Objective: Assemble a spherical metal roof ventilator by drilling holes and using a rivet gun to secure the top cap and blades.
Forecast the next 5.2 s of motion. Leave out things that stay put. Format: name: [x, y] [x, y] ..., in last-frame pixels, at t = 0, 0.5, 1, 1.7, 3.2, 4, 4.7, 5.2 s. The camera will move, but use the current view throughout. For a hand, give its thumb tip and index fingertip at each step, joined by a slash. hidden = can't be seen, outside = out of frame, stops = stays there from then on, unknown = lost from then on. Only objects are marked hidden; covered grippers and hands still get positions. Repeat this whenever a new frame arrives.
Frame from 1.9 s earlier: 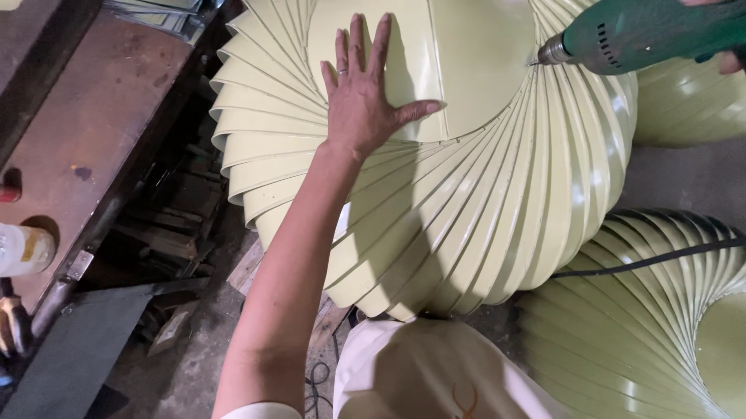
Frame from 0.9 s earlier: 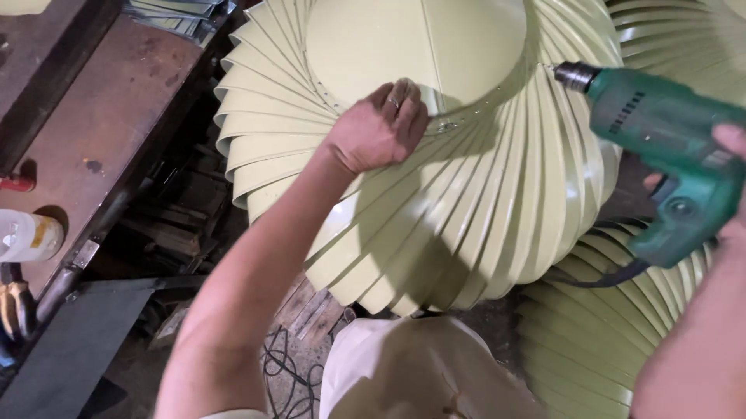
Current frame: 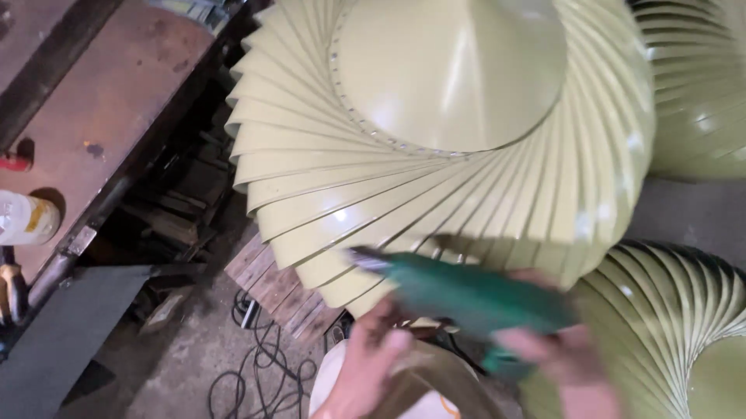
green electric drill: [478, 300] [302, 279] [310, 324] hidden [332, 287] stops
pale green conical metal cap: [452, 47] [452, 47] [452, 47] [480, 8] [470, 19] [475, 25] [478, 35] [474, 37]
left hand: [412, 336]/[418, 299] [271, 260]/[277, 272] [296, 262]/[279, 279] [409, 79]/[379, 44] [371, 73]/[378, 87] [393, 74]/[373, 46] [426, 96]/[355, 63] [425, 99]/[363, 71]
right hand: [517, 325]/[489, 283] [368, 352]/[362, 324] unknown

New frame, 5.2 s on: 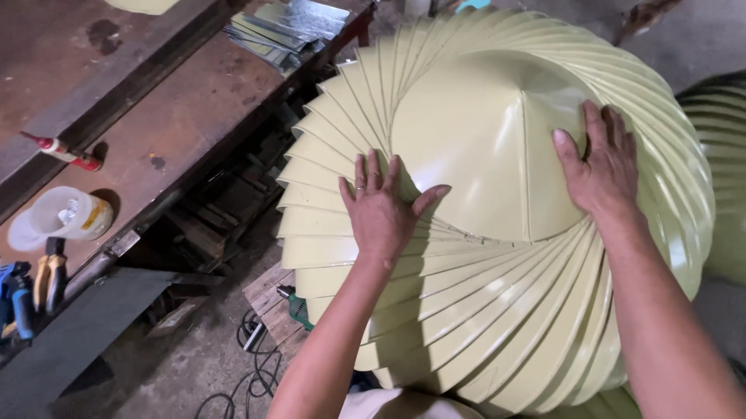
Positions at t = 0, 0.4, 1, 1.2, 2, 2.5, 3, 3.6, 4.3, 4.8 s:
pale green conical metal cap: [499, 142] [505, 137] [514, 137] [512, 135] [515, 139] stops
left hand: [445, 194]/[391, 158] [522, 205]/[456, 136] [538, 206]/[476, 112] [535, 203]/[476, 110] [484, 127]/[442, 73] [432, 109]/[417, 85] [432, 108]/[413, 84] [434, 111]/[412, 86] [433, 108]/[414, 84] [435, 104]/[418, 80]
right hand: [557, 134]/[593, 102] [563, 133]/[602, 99] outside [678, 228]/[716, 221] [521, 230]/[604, 154] [521, 234]/[600, 162] [522, 237]/[600, 161] [517, 232]/[595, 162] [518, 234]/[599, 166] [512, 235]/[603, 175]

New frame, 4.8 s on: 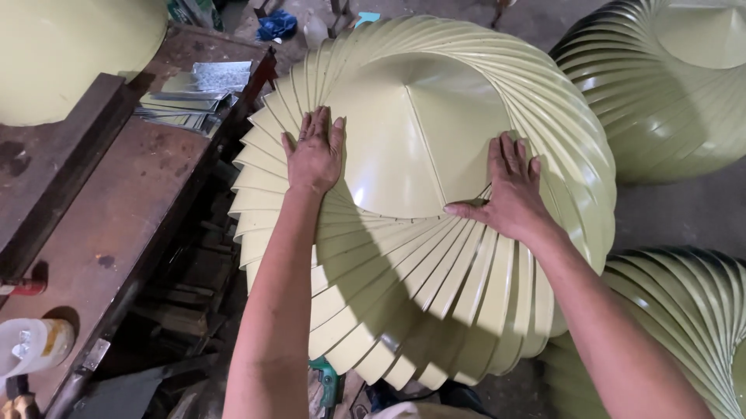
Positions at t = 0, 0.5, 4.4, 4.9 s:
left hand: [342, 123]/[323, 107] [379, 80]/[370, 73] [247, 258]/[221, 241] [245, 259]/[218, 244]

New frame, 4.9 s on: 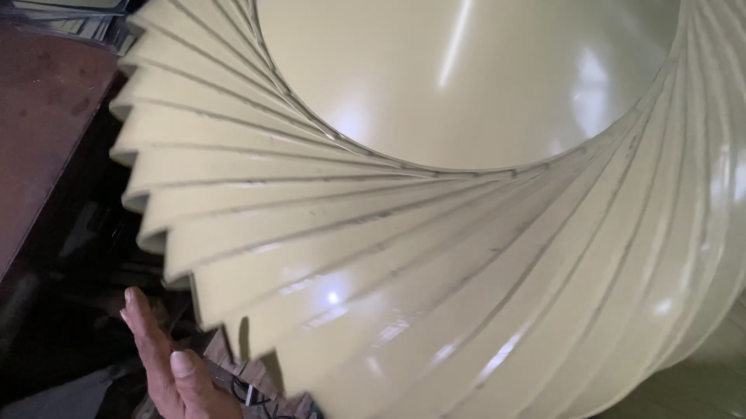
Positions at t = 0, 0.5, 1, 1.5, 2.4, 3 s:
pale green conical metal cap: [466, 58] [466, 58] [466, 58] [466, 58] [480, 58] [494, 55]
pale green bladed ventilator sphere: [443, 192] [443, 192] [473, 177] [508, 151] [561, 154] [561, 154]
left hand: [177, 348]/[132, 301] [179, 350]/[133, 302] [192, 331]/[142, 278] [165, 207]/[97, 172] [318, 77]/[283, 17] [322, 76]/[289, 20]

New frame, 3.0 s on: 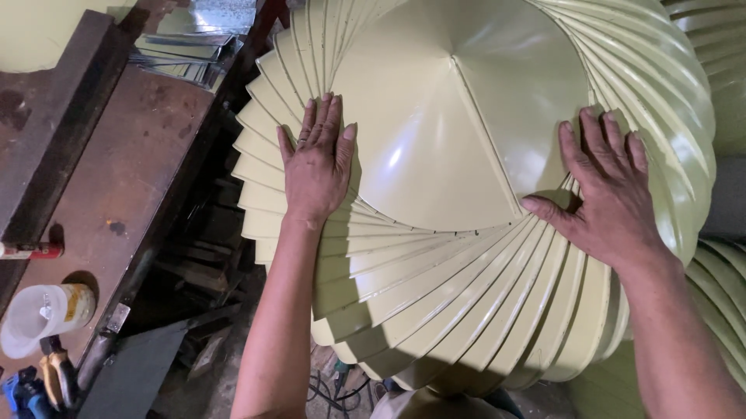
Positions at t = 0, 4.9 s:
pale green conical metal cap: [462, 111] [434, 109]
left hand: [353, 132]/[336, 99] [496, 126]/[421, 27]

